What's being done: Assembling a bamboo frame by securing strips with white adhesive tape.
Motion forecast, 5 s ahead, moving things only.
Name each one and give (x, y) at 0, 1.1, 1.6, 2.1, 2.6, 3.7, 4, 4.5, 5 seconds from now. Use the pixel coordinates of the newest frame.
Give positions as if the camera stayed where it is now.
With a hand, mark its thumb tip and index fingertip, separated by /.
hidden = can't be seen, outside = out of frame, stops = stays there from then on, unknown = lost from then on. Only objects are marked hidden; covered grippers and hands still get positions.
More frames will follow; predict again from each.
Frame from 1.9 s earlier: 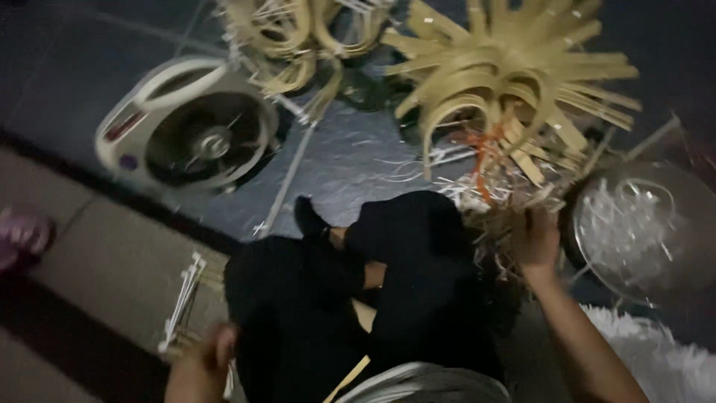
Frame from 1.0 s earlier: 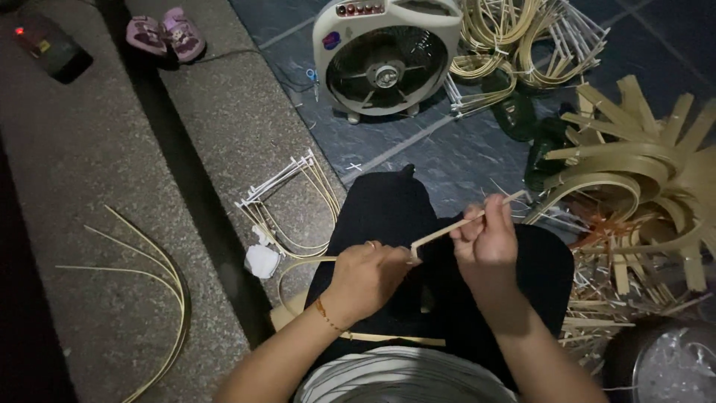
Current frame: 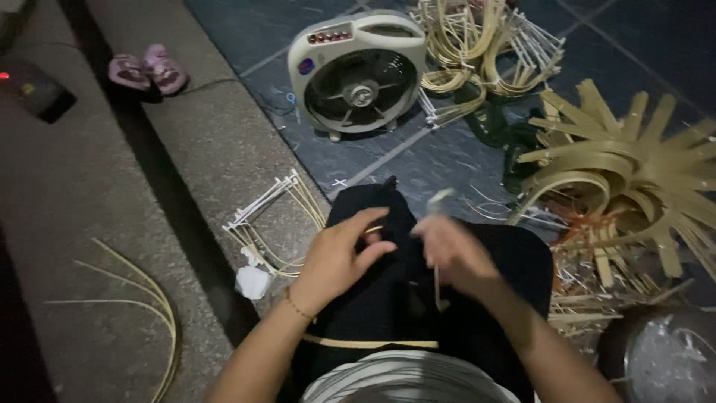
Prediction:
short bamboo strip with bent ends: (435, 253) (440, 300) (429, 311) (429, 311) (378, 280) (385, 327) (390, 330) stops
long curved bamboo strip: (319, 339) (291, 289) (301, 290) (300, 292) (303, 333) (276, 311) stops
left hand: (395, 255)/(387, 222) (398, 248)/(407, 237) (430, 267)/(433, 261) (432, 282)/(433, 274) (382, 236)/(381, 237) (377, 277)/(383, 270) (385, 288)/(393, 279) stops
right hand: (444, 228)/(434, 227) (442, 289)/(425, 285) (426, 309)/(416, 307) (417, 300)/(410, 305) (391, 334)/(388, 328) (378, 298)/(367, 298) (387, 309)/(375, 307) (387, 308)/(383, 314) (388, 309)/(382, 313)

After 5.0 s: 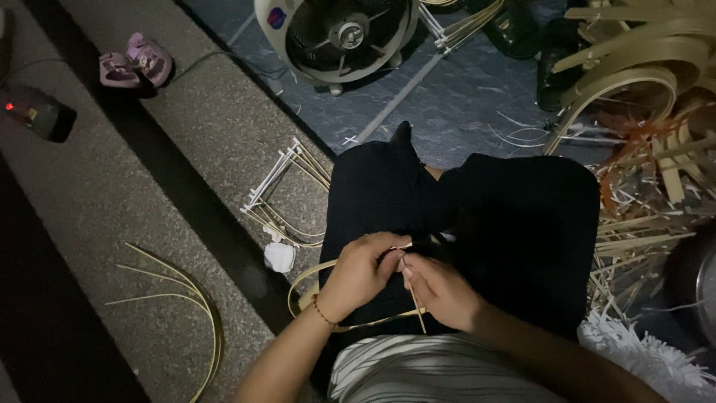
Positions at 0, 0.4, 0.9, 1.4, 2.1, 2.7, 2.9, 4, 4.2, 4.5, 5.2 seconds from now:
short bamboo strip with bent ends: (414, 292) (408, 298) (392, 290) (427, 301) (411, 294) (412, 294) (413, 293) stops
long curved bamboo strip: (289, 301) (302, 286) (378, 317) (308, 294) (289, 308) (288, 305) (289, 302) (292, 311) stops
white tape strip: hidden hidden hidden (595, 300) (489, 88) (459, 176) (440, 211) (454, 217) (469, 236) (473, 231) (467, 224)
left hand: (398, 254)/(407, 239) (392, 260)/(397, 249) (373, 250)/(373, 238) (408, 253)/(408, 246) (403, 259)/(405, 251) (403, 258)/(404, 249) (406, 257)/(407, 249) (410, 255)/(410, 235) stops
right hand: (406, 272)/(402, 276) (549, 254)/(535, 239) (627, 366)/(631, 368) (511, 208)/(507, 203) (509, 112)/(506, 115) (449, 183)/(440, 187) (425, 216)/(408, 215) (430, 242)/(426, 234) (433, 249)/(429, 241) (430, 253)/(427, 247) (427, 255)/(426, 252)

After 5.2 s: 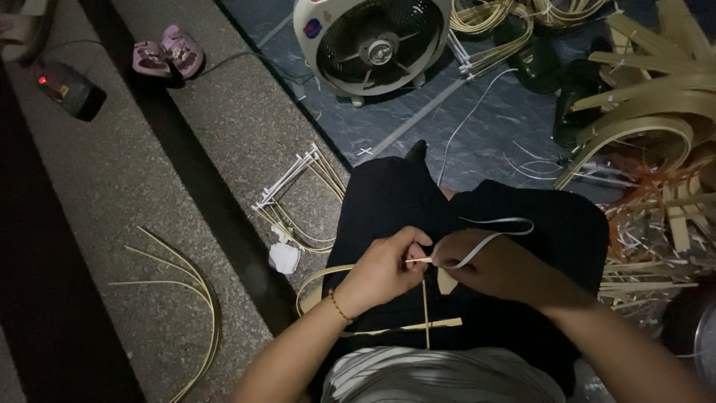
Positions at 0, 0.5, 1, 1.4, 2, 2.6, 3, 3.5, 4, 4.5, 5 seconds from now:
white tape strip: (483, 243) (466, 235) (481, 230) (433, 229) (454, 227) (424, 208) (456, 237) (446, 292) (433, 282) (438, 270) (430, 284)
left hand: (425, 268)/(427, 245) (425, 266)/(422, 256) (425, 271)/(428, 261) (424, 267)/(429, 259) (434, 271)/(424, 269) (439, 289)/(429, 279) (429, 271)/(430, 263) (429, 267)/(429, 259) (431, 263)/(431, 258) (432, 280)/(433, 277) (419, 273)/(429, 265)
right hand: (440, 268)/(438, 264) (435, 272)/(434, 267) (438, 262)/(441, 266) (442, 286)/(441, 288) (445, 272)/(447, 273) (426, 258)/(429, 262) (433, 275)/(437, 267) (444, 282)/(428, 280) (435, 300)/(431, 288) (434, 261)/(444, 261) (430, 300)/(430, 299)

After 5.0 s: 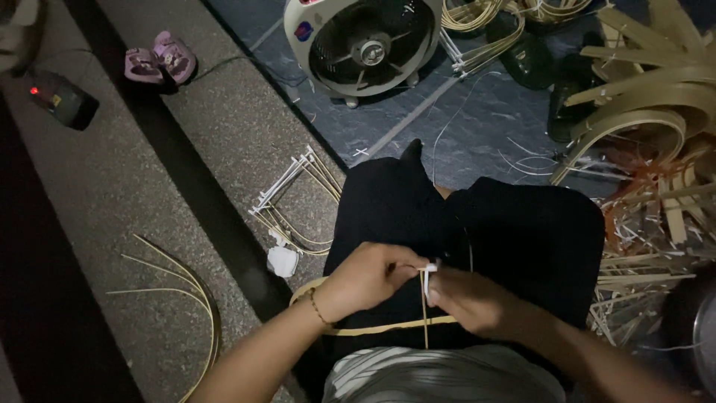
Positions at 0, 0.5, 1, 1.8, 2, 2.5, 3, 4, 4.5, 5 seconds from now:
short bamboo strip with bent ends: (425, 309) (427, 313) (425, 307) (420, 307) (424, 311) (418, 305) (429, 305) (424, 306) (437, 305) (411, 264)
long curved bamboo strip: (293, 306) (293, 311) (293, 306) (321, 334) (322, 332) (326, 333) (299, 301) (326, 334) (306, 294) (286, 324)
white tape strip: (427, 284) (435, 273) (425, 286) (413, 291) (420, 273) (560, 223) (521, 237) (509, 310) (464, 315) (494, 211)
left hand: (416, 274)/(426, 266) (421, 279)/(430, 270) (415, 269)/(426, 261) (406, 268)/(409, 264) (411, 270)/(418, 264) (412, 264)/(408, 261) (427, 266)/(412, 260) (415, 268)/(415, 260) (422, 276)/(429, 266) (386, 211)/(382, 214)
right hand: (428, 300)/(428, 299) (430, 266)/(443, 274) (431, 305)/(431, 294) (415, 273)/(417, 276) (417, 287)/(415, 277) (593, 263)/(579, 258) (453, 252)/(460, 292) (419, 331)/(413, 308) (435, 245)/(425, 268) (652, 229)/(646, 234)

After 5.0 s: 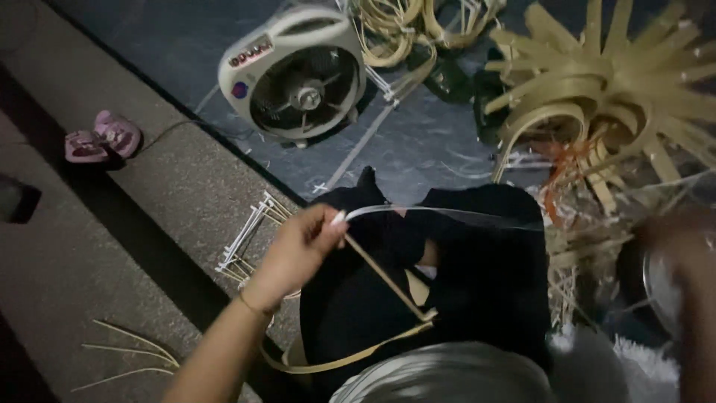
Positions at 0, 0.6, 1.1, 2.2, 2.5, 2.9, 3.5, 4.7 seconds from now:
short bamboo strip with bent ends: (385, 276) (407, 250) (419, 285) (445, 278) (453, 284) (449, 290) (456, 319) (431, 286)
long curved bamboo strip: (268, 356) (304, 357) (302, 351) (303, 354) (304, 350) (305, 355) (300, 354) (297, 347)
white tape strip: (459, 214) (391, 257) (390, 227) (410, 226) (382, 277) (404, 241) (399, 257) (408, 298)
left hand: (353, 229)/(351, 233) (377, 230)/(383, 233) (365, 254)/(368, 241) (378, 267)/(382, 260) (376, 259)/(372, 255) (382, 280)/(377, 277) (383, 287)/(381, 287) (377, 283)/(385, 279)
right hand: (605, 208)/(602, 214) (397, 275)/(388, 263) (410, 216)/(400, 223) (411, 236)/(411, 235) (394, 299)/(385, 301) (419, 232)/(410, 245) (414, 251)/(404, 243) (408, 292)/(381, 312)

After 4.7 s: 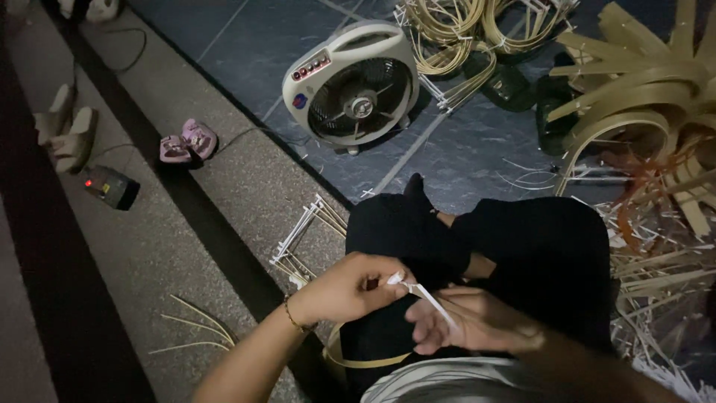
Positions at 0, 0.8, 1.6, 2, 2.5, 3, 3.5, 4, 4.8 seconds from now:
short bamboo strip with bent ends: (459, 296) (463, 285) (441, 282) (460, 265) (462, 333) (462, 290) (441, 281) (464, 316) (455, 290)
white tape strip: (437, 307) (428, 279) (452, 274) (508, 290) (415, 309) (418, 292) (425, 260) (431, 263) (422, 314)
left hand: (404, 291)/(412, 287) (399, 285)/(403, 278) (404, 289)/(404, 286) (403, 274)/(407, 261) (419, 325)/(413, 307) (405, 285)/(407, 279) (399, 280)/(396, 275) (410, 306)/(411, 292) (408, 292)/(404, 282)
right hand: (439, 301)/(412, 320) (451, 286)/(430, 302) (442, 292)/(448, 296) (420, 310)/(412, 301) (428, 282)/(420, 289) (422, 316)/(414, 318) (443, 262)/(437, 274) (440, 263)/(436, 265) (432, 331)/(417, 326)

